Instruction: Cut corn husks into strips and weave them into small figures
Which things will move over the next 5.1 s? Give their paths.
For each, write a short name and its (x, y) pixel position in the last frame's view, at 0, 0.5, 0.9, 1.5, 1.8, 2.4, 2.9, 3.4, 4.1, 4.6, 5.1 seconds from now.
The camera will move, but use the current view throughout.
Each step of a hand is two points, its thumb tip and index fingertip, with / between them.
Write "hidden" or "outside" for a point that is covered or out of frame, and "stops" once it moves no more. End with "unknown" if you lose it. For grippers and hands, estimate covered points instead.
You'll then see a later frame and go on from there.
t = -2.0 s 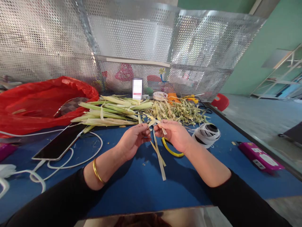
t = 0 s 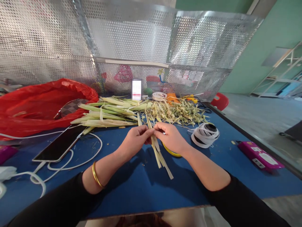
bunch of corn husk strips: (153, 137) (152, 140) (155, 142) (153, 148) (160, 153) (152, 159) (151, 158) (142, 162) (142, 163) (144, 159) (142, 158)
left hand: (158, 129)/(151, 138) (156, 131)/(155, 139) (157, 129)/(154, 138) (155, 129)/(154, 140) (155, 130)/(154, 140) (155, 129)/(154, 138) (152, 128)/(150, 136) (154, 132)/(150, 140) (151, 126)/(146, 132) (150, 123)/(148, 127) (160, 125)/(157, 131)
right hand: (154, 132)/(158, 137) (155, 129)/(158, 135) (153, 131)/(157, 137) (157, 124)/(158, 132) (153, 130)/(157, 135) (156, 131)/(158, 133) (158, 124)/(159, 129) (157, 125)/(160, 130) (161, 124)/(164, 126) (158, 124)/(160, 128) (156, 123)/(156, 123)

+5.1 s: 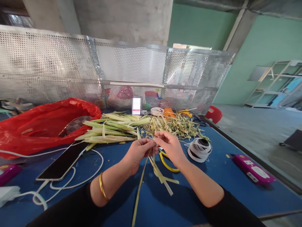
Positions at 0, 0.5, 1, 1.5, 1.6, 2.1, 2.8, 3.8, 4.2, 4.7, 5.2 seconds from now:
bunch of corn husk strips: (143, 173) (139, 174) (134, 171) (130, 169) (129, 168) (132, 153) (133, 148) (135, 152) (139, 151) (148, 147) (151, 140)
scissors with red and yellow handles: (167, 157) (167, 157) (167, 157) (167, 157) (167, 157) (161, 147) (165, 143) (167, 142) (168, 138) (169, 146) (172, 148)
left hand: (158, 142)/(156, 147) (154, 146)/(152, 150) (146, 140)/(145, 143) (146, 139)/(143, 143) (145, 138)/(142, 142) (145, 126)/(143, 130) (146, 125)/(144, 128) (152, 128)/(150, 132) (152, 125)/(151, 128) (152, 117)/(152, 119) (147, 120)/(152, 125)
right hand: (154, 139)/(155, 139) (156, 142)/(156, 147) (152, 134)/(148, 134) (152, 137)/(151, 140) (157, 145)/(156, 144) (164, 153)/(160, 144) (167, 135)/(159, 142) (163, 136)/(160, 141) (164, 141)/(166, 137) (164, 137)/(162, 140) (149, 139)/(153, 145)

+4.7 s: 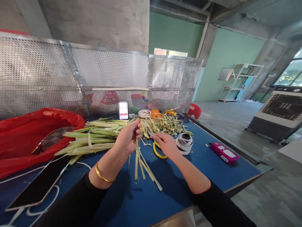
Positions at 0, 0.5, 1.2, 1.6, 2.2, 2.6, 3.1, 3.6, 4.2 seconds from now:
bunch of corn husk strips: (137, 150) (139, 142) (141, 143) (132, 142) (129, 141) (130, 140) (124, 140) (126, 141) (140, 147)
pale corn husk strip: (150, 171) (150, 171) (150, 171) (150, 171) (150, 171) (150, 171) (153, 170) (153, 162) (144, 144)
left hand: (138, 121)/(139, 122) (134, 124)/(139, 128) (146, 151)/(147, 154) (140, 144)/(141, 146) (134, 140)/(135, 141) (135, 141)/(137, 140) (130, 140)/(131, 141) (134, 142)/(134, 144) (146, 152)/(147, 157)
right hand: (152, 138)/(151, 141) (137, 142)/(142, 147) (139, 141)/(141, 146) (140, 139)/(142, 143) (134, 150)/(137, 157) (134, 148)/(137, 156) (149, 161)/(150, 163) (152, 154)/(151, 157) (145, 139)/(147, 141)

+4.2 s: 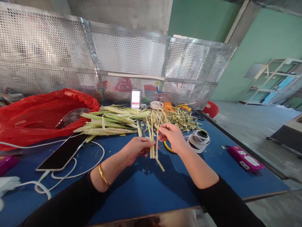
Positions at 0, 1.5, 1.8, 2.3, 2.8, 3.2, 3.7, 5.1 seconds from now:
bunch of corn husk strips: (151, 136) (142, 127) (140, 127) (140, 129) (149, 134) (149, 134) (150, 134) (146, 149)
pale corn husk strip: (158, 161) (158, 161) (158, 161) (156, 152) (152, 134) hidden hidden hidden
left hand: (157, 142)/(157, 147) (150, 132)/(151, 136) (147, 130)/(148, 131) (144, 131)/(145, 132) (155, 139)/(155, 143) (155, 139)/(155, 142) (154, 139)/(156, 141) (149, 129)/(146, 137)
right hand: (158, 129)/(160, 131) (144, 138)/(145, 146) (142, 145)/(146, 149) (156, 145)/(155, 148) (154, 134)/(154, 136) (153, 134)/(154, 137) (153, 135)/(154, 137) (143, 140)/(142, 149)

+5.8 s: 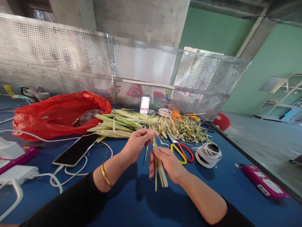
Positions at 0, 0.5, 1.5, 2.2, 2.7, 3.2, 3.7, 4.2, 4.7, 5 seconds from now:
bunch of corn husk strips: (158, 161) (149, 162) (150, 157) (142, 162) (141, 164) (145, 167) (143, 168) (144, 167) (142, 164) (144, 161)
spool of white string: (209, 154) (209, 154) (209, 154) (207, 155) (221, 148) (219, 156) (190, 153) (185, 150) (185, 154) (186, 151)
left hand: (156, 132)/(155, 138) (166, 141)/(162, 148) (154, 130)/(155, 134) (153, 136)/(154, 139) (156, 140)/(158, 143) (168, 142)/(167, 148) (165, 141)/(164, 147) (168, 147)/(168, 153) (159, 135)/(159, 140) (159, 134)/(159, 138)
right hand: (153, 147)/(151, 160) (164, 139)/(160, 140) (150, 151)/(148, 159) (196, 146)/(204, 140) (223, 152)/(217, 135) (229, 165)/(218, 141) (201, 160)/(192, 138) (190, 149)/(187, 138) (190, 153)/(186, 140) (190, 156)/(188, 139)

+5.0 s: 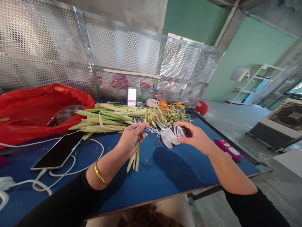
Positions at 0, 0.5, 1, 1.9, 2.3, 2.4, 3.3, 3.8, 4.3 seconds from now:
bunch of corn husk strips: (136, 150) (135, 153) (134, 156) (133, 156) (132, 153) (132, 152) (136, 160) (139, 159) (138, 155)
spool of white string: (174, 136) (179, 130) (174, 131) (172, 136) (178, 138) (180, 139) (178, 138) (176, 138) (176, 140)
left hand: (148, 123)/(149, 128) (153, 129)/(153, 135) (154, 132)/(155, 138) (153, 133)/(154, 138) (144, 127)/(146, 128) (143, 127)/(145, 128) (159, 138)/(158, 144) (159, 139)/(158, 144) (151, 131)/(152, 133)
right hand: (177, 140)/(175, 126) (180, 137)/(181, 123) (176, 139)/(177, 123) (176, 144)/(175, 128) (182, 145)/(180, 129) (185, 146)/(183, 129) (184, 145)/(182, 127) (181, 146)/(179, 127) (181, 147)/(179, 130)

